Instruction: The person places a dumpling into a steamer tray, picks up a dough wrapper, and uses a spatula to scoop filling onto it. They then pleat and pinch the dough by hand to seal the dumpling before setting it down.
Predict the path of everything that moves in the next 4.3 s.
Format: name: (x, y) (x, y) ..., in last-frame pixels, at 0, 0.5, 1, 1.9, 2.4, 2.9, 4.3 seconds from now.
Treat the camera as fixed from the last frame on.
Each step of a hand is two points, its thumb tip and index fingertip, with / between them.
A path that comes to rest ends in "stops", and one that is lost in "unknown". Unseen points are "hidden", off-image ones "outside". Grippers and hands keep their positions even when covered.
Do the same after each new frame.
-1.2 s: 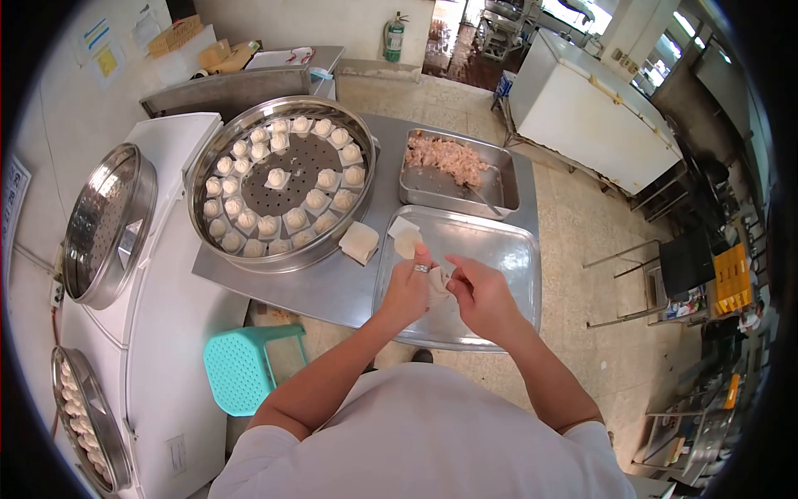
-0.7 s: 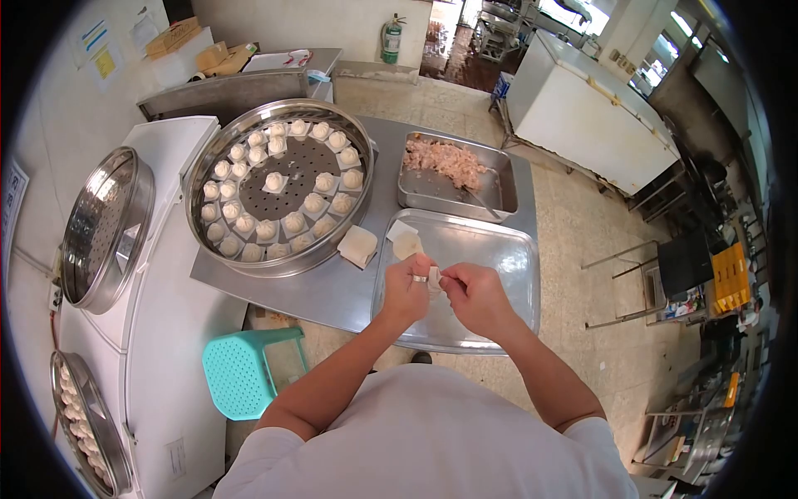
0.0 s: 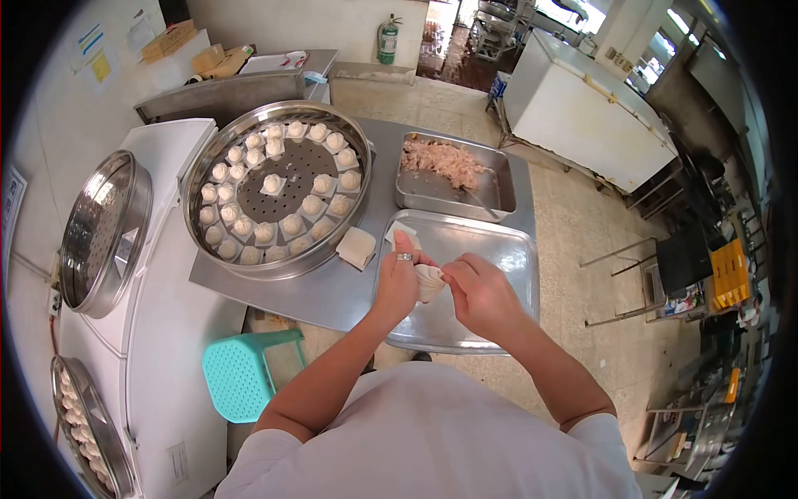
white pleated dumpling: (428, 283) (419, 280) (423, 285) (436, 305) (435, 306) (436, 305) (444, 297)
left hand: (396, 230)/(436, 270) (386, 226)/(431, 268) (394, 235)/(433, 280) (416, 248)/(452, 298) (406, 252)/(442, 294) (402, 247)/(447, 290) (414, 242)/(450, 283)
right hand: (449, 277)/(448, 274) (445, 279)/(439, 274) (443, 282)/(442, 279) (453, 296)/(446, 293) (453, 299)/(446, 293) (458, 299)/(447, 292) (457, 295)/(460, 289)

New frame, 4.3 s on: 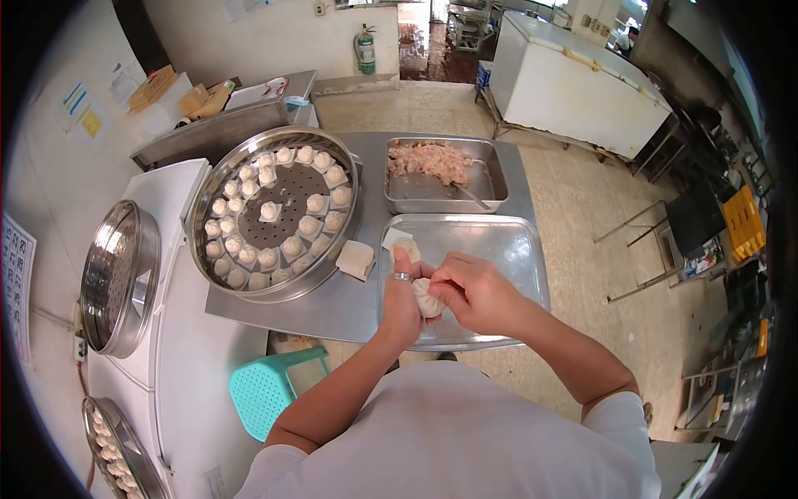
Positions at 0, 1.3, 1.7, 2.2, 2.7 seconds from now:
white pleated dumpling: (426, 297) (453, 317) (473, 317) (512, 276) (467, 256)
left hand: (391, 247)/(434, 282) (415, 262)/(470, 280) (432, 268)/(479, 284) (450, 268)/(497, 281) (442, 259)/(465, 277)
right hand: (436, 293)/(438, 287) (460, 330)/(458, 301) (479, 334)/(477, 304) (507, 283)/(500, 264) (473, 244)/(456, 245)

